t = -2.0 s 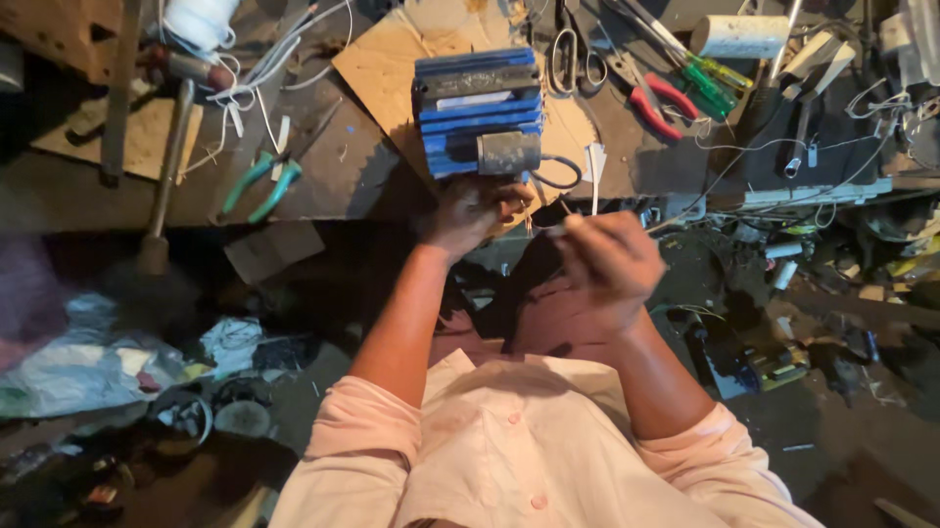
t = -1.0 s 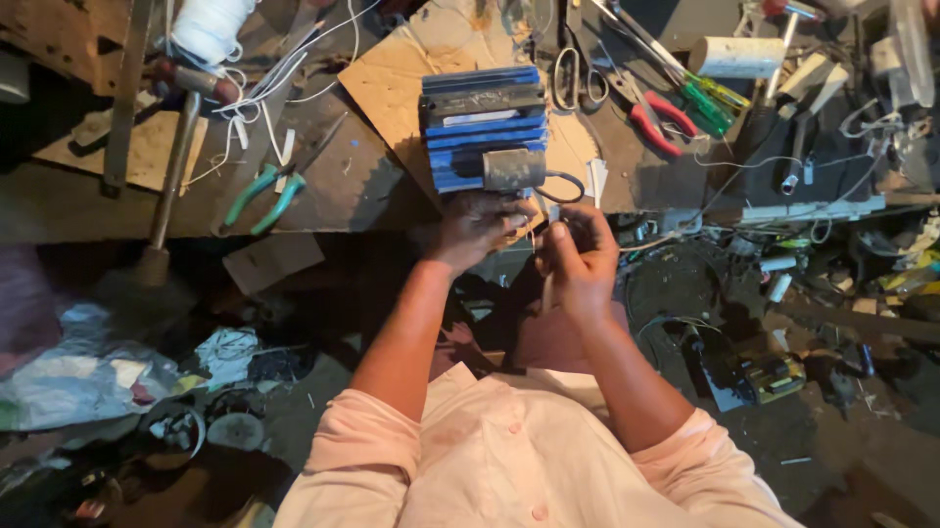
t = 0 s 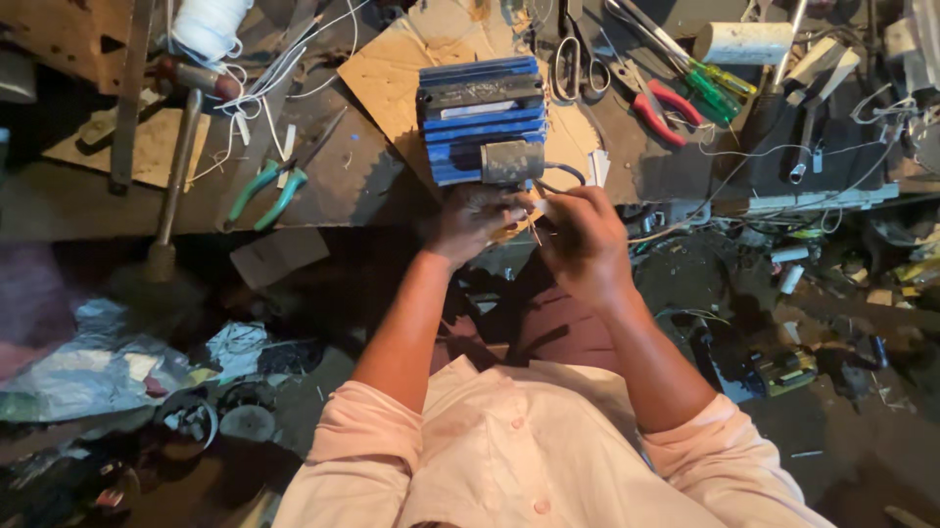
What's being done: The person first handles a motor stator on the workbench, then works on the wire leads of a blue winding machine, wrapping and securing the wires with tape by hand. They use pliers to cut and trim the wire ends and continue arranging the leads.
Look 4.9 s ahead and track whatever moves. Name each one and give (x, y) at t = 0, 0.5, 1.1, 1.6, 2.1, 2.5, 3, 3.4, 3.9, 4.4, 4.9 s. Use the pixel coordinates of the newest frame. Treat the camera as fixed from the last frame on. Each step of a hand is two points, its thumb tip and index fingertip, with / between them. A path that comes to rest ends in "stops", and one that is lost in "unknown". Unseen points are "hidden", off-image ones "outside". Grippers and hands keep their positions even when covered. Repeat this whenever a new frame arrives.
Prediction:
metal scraper blade with white handle: (566, 202) (588, 261) (539, 233) (576, 217) (623, 338) (631, 300) (818, 520) (590, 301) (644, 265) (601, 257) (558, 249)
bunch of white motor lead wires: (530, 208) (530, 212) (533, 200) (531, 188) (521, 203) (524, 211) (524, 211) (524, 211) (524, 211) (508, 211) (496, 214)
left hand: (524, 208)/(532, 199) (524, 210)/(532, 204) (517, 208)/(533, 195) (516, 208)/(526, 190) (508, 212)/(521, 204) (500, 251)/(499, 242) (554, 337)/(550, 317) (556, 364)/(560, 340) (536, 270)/(518, 244) (499, 245)/(487, 238) (473, 247)/(483, 252)
right hand: (539, 231)/(550, 201) (564, 247)/(572, 227) (531, 227)/(541, 206) (528, 226)/(521, 204) (548, 488)/(511, 448) (641, 316)/(627, 276) (740, 426)/(760, 412) (586, 305)/(590, 287) (629, 303)/(630, 277) (665, 431)/(655, 419) (580, 282)/(564, 247)

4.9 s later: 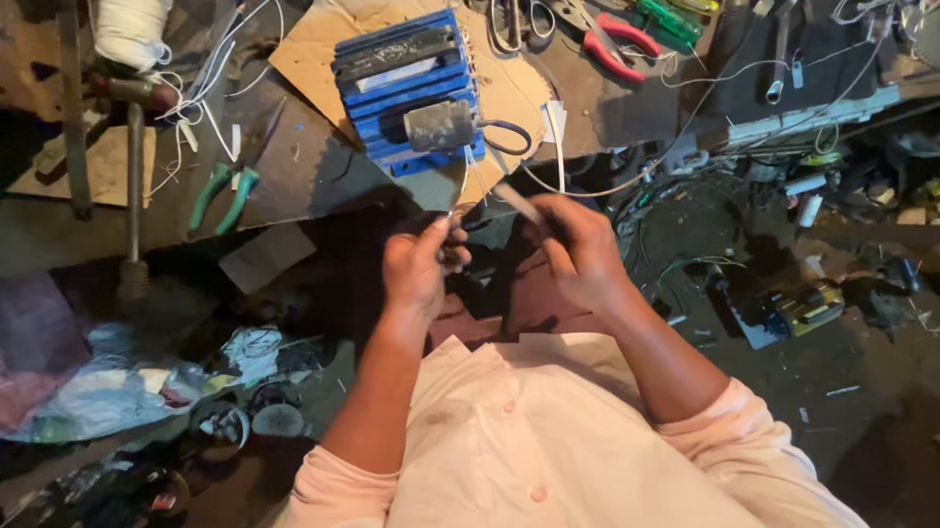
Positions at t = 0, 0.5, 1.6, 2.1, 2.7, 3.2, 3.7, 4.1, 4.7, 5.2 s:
metal scraper blade with white handle: (526, 210) (495, 189) (509, 237) (514, 180) (590, 210) (556, 226) (544, 204) (564, 206) (557, 216) (513, 194)
bunch of white motor lead wires: (463, 183) (465, 184) (473, 155) (472, 157) (478, 176) (472, 184) (472, 180) (475, 174) (480, 170) (477, 163)
left hand: (443, 221)/(456, 224) (471, 215)/(479, 230) (480, 167)/(482, 161) (474, 174)/(479, 161) (490, 212)/(483, 192) (462, 222)/(468, 221) (461, 220)/(474, 210) (470, 204)/(474, 209) (487, 199)/(501, 168) (490, 190)/(497, 174)
right hand: (554, 241)/(530, 206) (476, 199)/(465, 170) (504, 240)/(499, 213) (489, 186)/(483, 163) (596, 210)/(591, 208) (559, 225)/(555, 220) (512, 223)/(518, 206) (533, 209)/(535, 209) (525, 219)/(529, 213) (514, 200)/(515, 180)

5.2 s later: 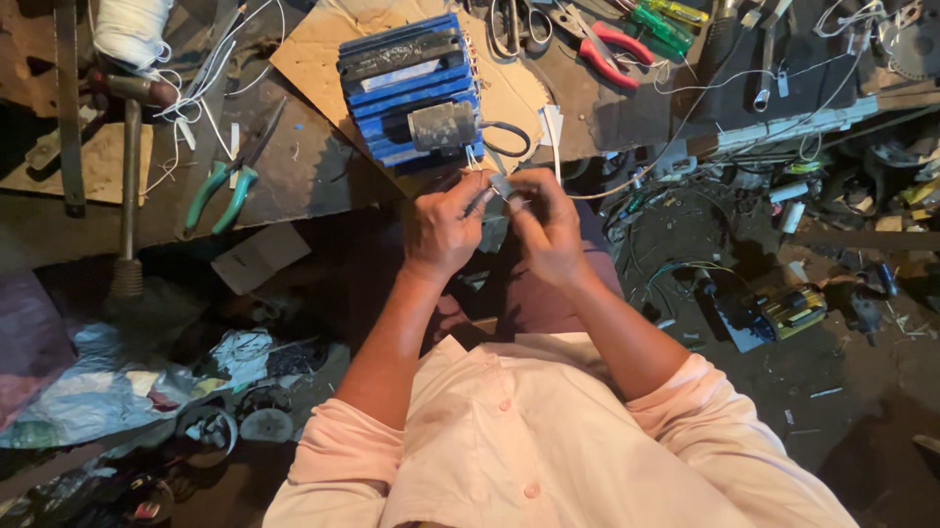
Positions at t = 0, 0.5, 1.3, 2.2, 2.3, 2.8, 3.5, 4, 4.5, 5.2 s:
metal scraper blade with white handle: (510, 198) (536, 269) (556, 258) (549, 205) (591, 217) (497, 193) (507, 187) (541, 188) (538, 250) (546, 231)
right hand: (510, 203)/(511, 184) (522, 252)/(520, 231) (540, 290)/(515, 270) (513, 221)/(508, 200) (563, 211)/(571, 191) (493, 195)/(492, 172) (491, 194)/(505, 165) (522, 205)/(535, 171) (518, 247)/(518, 227) (535, 242)/(543, 211)

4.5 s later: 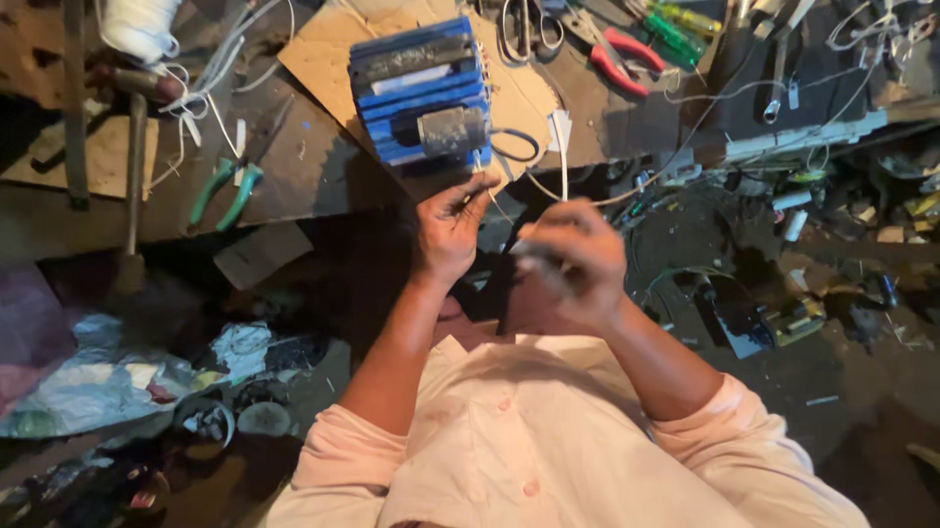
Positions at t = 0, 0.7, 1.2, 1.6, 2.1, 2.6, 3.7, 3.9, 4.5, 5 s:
metal scraper blade with white handle: (543, 257) (551, 238) (517, 246) (469, 243) (479, 240) (586, 236) (487, 236) (537, 218) (545, 246) (553, 244)
bunch of white motor lead wires: (482, 176) (478, 177) (466, 195) (461, 195) (462, 196) (471, 190) (467, 196) (469, 200) (469, 194) (477, 191)
left hand: (486, 193)/(492, 178) (497, 211)/(491, 189) (443, 230)/(459, 239) (434, 234)/(451, 246) (440, 238)/(459, 255) (476, 240)/(465, 225) (461, 243)/(475, 256) (441, 254)/(448, 271) (449, 212)/(459, 200) (475, 206)/(480, 202)
right hand: (522, 253)/(523, 234) (540, 248)/(550, 218) (519, 254)/(517, 240) (470, 241)/(458, 226) (484, 242)/(477, 227) (588, 209)/(576, 200) (494, 247)/(485, 230) (536, 229)/(522, 208) (555, 256)/(537, 240) (555, 250)/(542, 237)

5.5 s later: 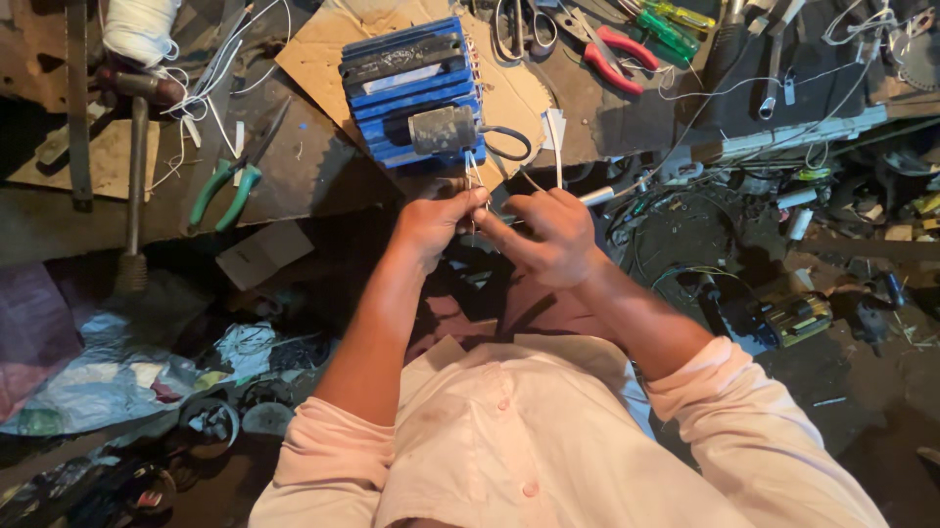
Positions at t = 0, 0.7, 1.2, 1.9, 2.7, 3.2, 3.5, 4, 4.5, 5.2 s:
metal scraper blade with white handle: (566, 204) (538, 246) (546, 268) (530, 231) (532, 245) (554, 246) (538, 205) (528, 273) (551, 218) (548, 234)
left hand: (480, 193)/(482, 196) (481, 190)/(494, 197) (485, 185)/(494, 192) (486, 181)/(498, 190) (488, 179)/(504, 181) (486, 182)/(500, 185) (489, 183)/(504, 183) (487, 182)/(501, 185) (483, 186)/(493, 191) (480, 186)/(492, 191)
right hand: (494, 235)/(478, 213) (509, 244)/(528, 201) (529, 259)/(527, 220) (524, 233)/(526, 198) (525, 244)/(534, 213) (548, 241)/(552, 218) (535, 205)/(544, 181) (519, 250)/(520, 226) (506, 234)/(491, 210) (508, 245)/(509, 214)

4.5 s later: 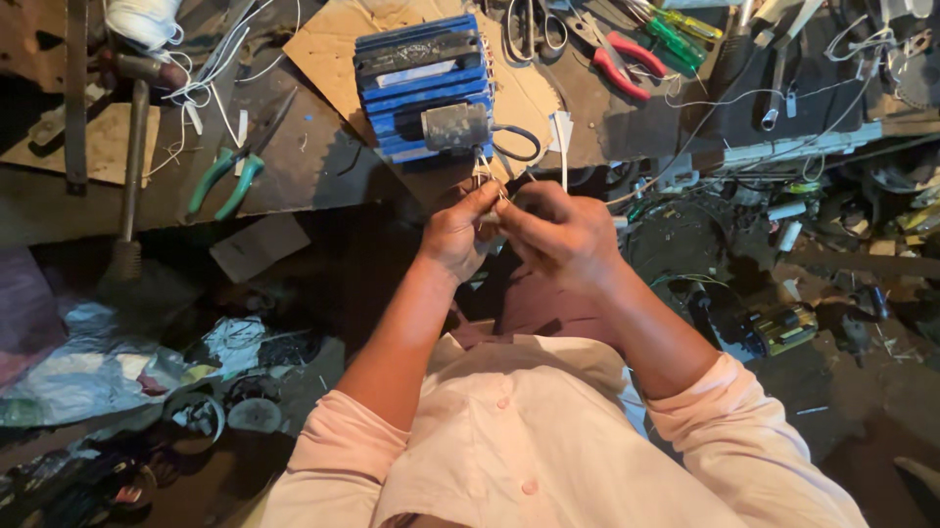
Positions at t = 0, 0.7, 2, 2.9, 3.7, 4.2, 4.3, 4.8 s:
metal scraper blade with white handle: (555, 220) (552, 236) (544, 213) (523, 213) (543, 237) (569, 201) (575, 200) (563, 243)
bunch of white motor lead wires: (485, 179) (486, 179) (475, 172) (487, 168) (466, 191) (474, 183) (477, 180) (481, 201)
left hand: (485, 186)/(495, 191) (483, 186)/(495, 192) (482, 211)/(479, 181) (501, 202)/(502, 176) (426, 213)/(423, 211) (465, 232)/(459, 219) (467, 236)/(459, 222) (467, 202)/(492, 206)
right hand: (510, 234)/(496, 210) (510, 245)/(514, 214) (540, 221)/(548, 200) (519, 221)/(530, 203) (540, 245)/(551, 235) (484, 229)/(462, 193) (490, 228)/(468, 192) (562, 243)/(558, 228)

